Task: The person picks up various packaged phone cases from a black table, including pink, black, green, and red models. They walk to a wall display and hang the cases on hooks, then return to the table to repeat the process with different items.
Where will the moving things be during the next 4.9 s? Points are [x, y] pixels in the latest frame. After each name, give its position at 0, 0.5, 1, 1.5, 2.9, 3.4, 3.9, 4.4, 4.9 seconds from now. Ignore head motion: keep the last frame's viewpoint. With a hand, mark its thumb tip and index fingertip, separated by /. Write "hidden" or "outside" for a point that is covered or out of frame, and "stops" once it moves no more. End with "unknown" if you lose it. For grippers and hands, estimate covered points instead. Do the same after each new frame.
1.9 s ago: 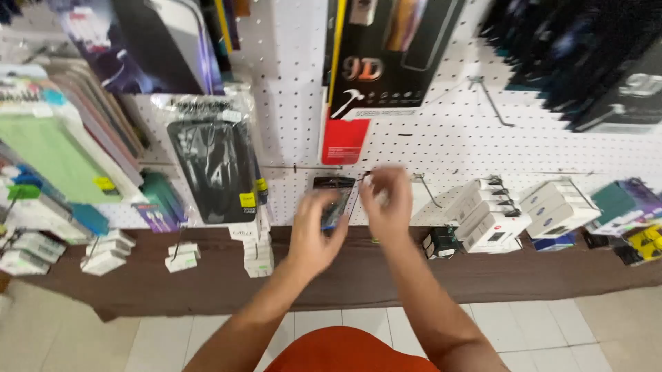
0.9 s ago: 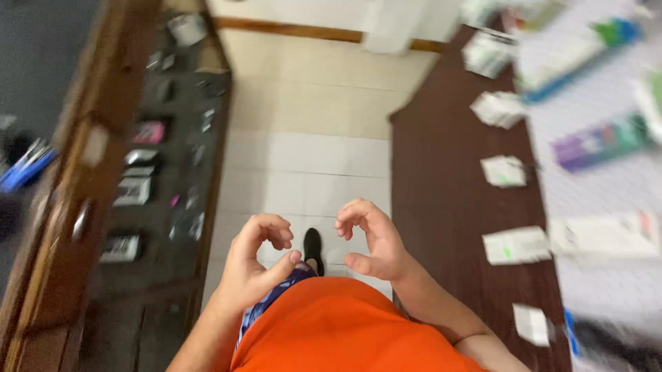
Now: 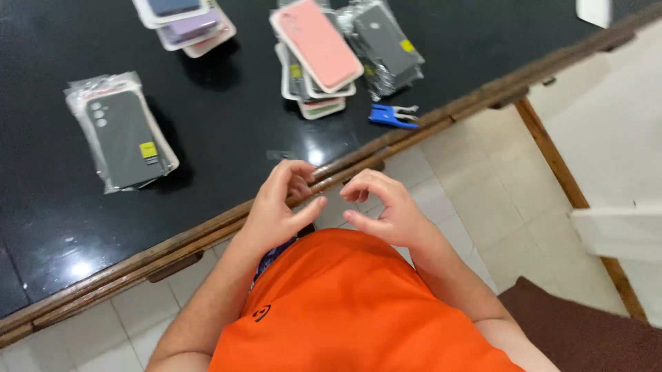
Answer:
black phone case in clear bag: hidden hidden hidden hidden [155, 175] [151, 159] [199, 114] stops
stack of cases topped by bright pink case: [132, 134] [132, 134] [132, 134] [132, 134] [175, 181] [175, 180] [179, 177] stops
left hand: [322, 202]/[312, 170] [285, 173]/[262, 152] [242, 189]/[220, 178] [110, 176]/[81, 167] [151, 197]/[125, 178] [152, 196]/[128, 177] [150, 197]/[125, 177] [139, 193]/[130, 176] [135, 194]/[125, 178]
right hand: [343, 212]/[342, 196] [295, 166]/[287, 156] [249, 172]/[237, 164] [177, 158]/[179, 120] [238, 145]/[241, 105] [192, 213]/[167, 141] [206, 162]/[212, 109] [185, 193]/[197, 140] [184, 190]/[192, 143]

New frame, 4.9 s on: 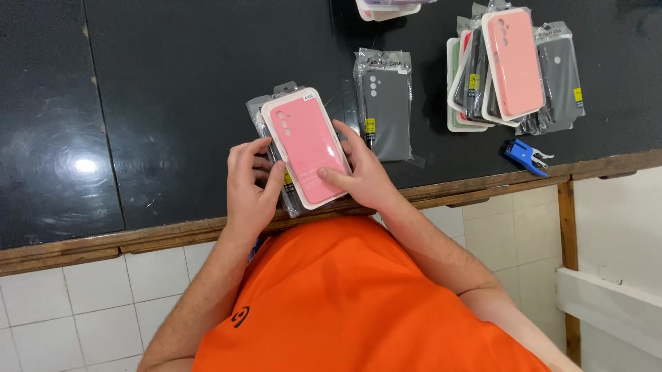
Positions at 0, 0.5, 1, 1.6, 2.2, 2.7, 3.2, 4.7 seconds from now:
black phone case in clear bag: [386, 110] [386, 110] [339, 126] [346, 124] [348, 136] stops
stack of cases topped by bright pink case: [307, 148] [293, 157] [291, 155] [284, 154] stops
salmon pink phone case in white tray: [514, 63] [514, 63] [514, 63] [514, 63] [514, 63] [514, 63] [514, 63] [465, 104]
black phone case in white tray: hidden hidden hidden hidden hidden [542, 47] [534, 50] [476, 138]
left hand: [277, 162]/[268, 140] [288, 167]/[259, 137] [287, 167]/[255, 136] [275, 166]/[252, 140] [431, 155]/[416, 117] [504, 89]/[460, 63] [522, 79]/[466, 53] [473, 137]/[430, 119]
right hand: [321, 173]/[335, 122] [356, 137]/[388, 92] [333, 170]/[339, 121] [340, 173]/[350, 121] [541, 135]/[557, 122] [586, 109]/[629, 80] [523, 121]/[537, 75] [487, 134]/[479, 113]

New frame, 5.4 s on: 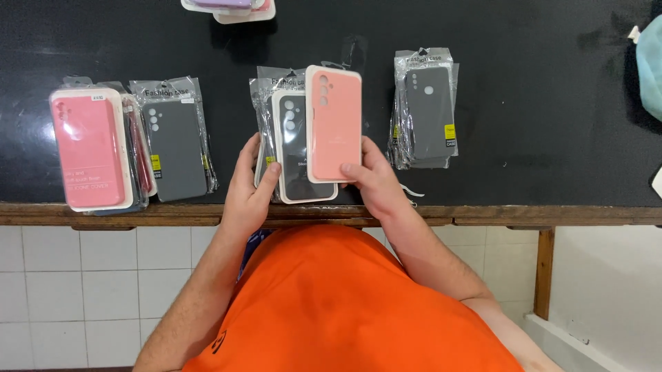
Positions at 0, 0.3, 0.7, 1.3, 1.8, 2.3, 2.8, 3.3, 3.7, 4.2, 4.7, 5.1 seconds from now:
salmon pink phone case in white tray: [335, 124] [324, 132] [380, 116] [349, 114] [340, 113] stops
black phone case in white tray: [300, 146] [299, 149] [345, 128] [372, 109] [370, 115] [370, 115] [370, 115] [370, 115] [370, 115] hidden hidden hidden
dark translucent phone case in clear bag: [269, 122] [268, 123] [296, 137] [289, 140] [293, 137] [374, 121] [253, 175] [275, 195] [299, 221] [399, 357] outside outside
left hand: [278, 164]/[256, 136] [276, 164]/[258, 134] [276, 164]/[259, 135] [297, 172]/[252, 132] [277, 163]/[253, 128] [258, 163]/[244, 137] [233, 165]/[231, 160] [235, 189]/[234, 171] [261, 183]/[271, 185] outside outside outside
right hand: [342, 168]/[343, 144] [331, 177]/[333, 138] [375, 163]/[384, 117] [359, 154]/[385, 98] [298, 169]/[324, 113] [374, 153]/[398, 105] [304, 169]/[320, 139] [274, 180]/[282, 162] [311, 227]/[317, 215] outside outside outside

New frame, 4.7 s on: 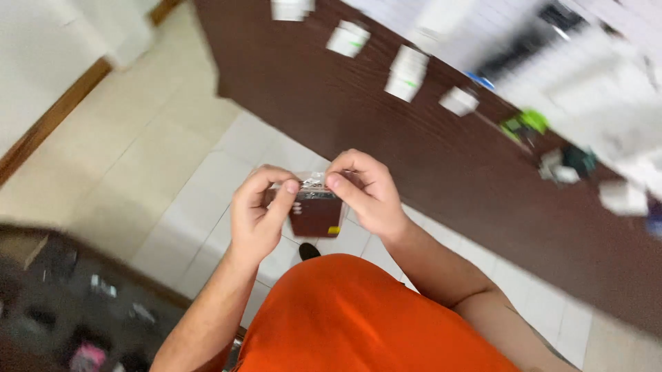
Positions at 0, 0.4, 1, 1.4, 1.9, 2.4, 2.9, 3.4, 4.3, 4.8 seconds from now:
dark translucent phone case in clear bag: [316, 209] [387, 239] [497, 197] [551, 92] outside outside outside outside hidden hidden
left hand: [292, 181]/[297, 183] [427, 232]/[428, 228] [585, 182]/[585, 184] outside outside outside outside [419, 144]/[413, 138] outside outside
right hand: [328, 177]/[326, 180] [436, 230]/[427, 232] [581, 187]/[576, 186] outside outside outside outside [462, 101]/[460, 97] outside outside

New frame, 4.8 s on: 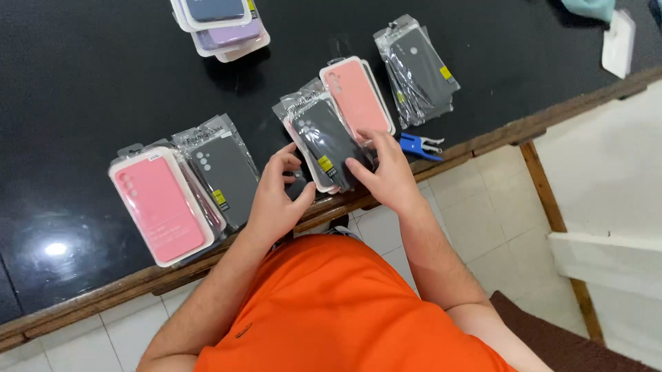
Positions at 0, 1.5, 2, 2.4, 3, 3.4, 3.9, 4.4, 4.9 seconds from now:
salmon pink phone case in white tray: [356, 97] [356, 97] [356, 97] [356, 97] [356, 97] [356, 97] [356, 97] [356, 92] [390, 76]
black four-lens phone case in clear bag: [327, 137] [305, 167] [273, 164] [295, 171] [297, 174] [293, 172] [288, 172] [315, 150] [304, 126]
dark gray phone case in white tray: hidden [305, 117] [273, 127] [300, 132] [305, 136] [298, 134] [293, 132] [307, 107] [305, 107]
red phone case in white tray: hidden [339, 124] [327, 134] [333, 153] [330, 146] [321, 145] [315, 138] hidden hidden
black phone case in clear bag: hidden [308, 90] [308, 90] [308, 90] [302, 108] [287, 113] [280, 110] hidden hidden
green phone case in white tray: hidden hidden hidden hidden [336, 109] [336, 109] [323, 141] [339, 166] [286, 139]
left hand: [312, 183]/[300, 163] [302, 162]/[282, 144] [276, 156]/[237, 151] [300, 159]/[267, 152] [300, 163]/[275, 152] [300, 161]/[257, 159] [298, 158]/[254, 156] [316, 143]/[268, 116] [303, 153]/[273, 127]
right hand: [348, 161]/[359, 133] [339, 168]/[321, 144] [335, 166]/[341, 122] [342, 163]/[330, 136] [339, 177]/[331, 136] [346, 170]/[340, 137] [349, 175]/[339, 143] [367, 129]/[382, 82] [392, 120]/[414, 77]

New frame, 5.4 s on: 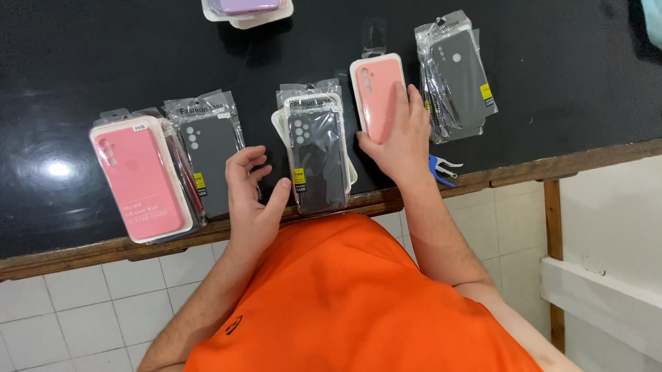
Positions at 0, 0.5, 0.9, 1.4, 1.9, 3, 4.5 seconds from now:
salmon pink phone case in white tray: [380, 97] [400, 93] [314, 164] [317, 202] [345, 218] [453, 321] outside
black phone case in white tray: [384, 91] [371, 97] [268, 158] [268, 198] [315, 204] [394, 178] hidden
left hand: [284, 181]/[261, 152] [294, 181]/[274, 157] [319, 197]/[310, 153] [296, 225]/[308, 184] [309, 230]/[326, 198] [391, 283]/[397, 272] outside
right hand: [361, 138]/[399, 81] [381, 146]/[422, 75] [315, 218]/[334, 138] [318, 229]/[350, 176] [335, 240]/[372, 198] [443, 327]/[460, 311] outside

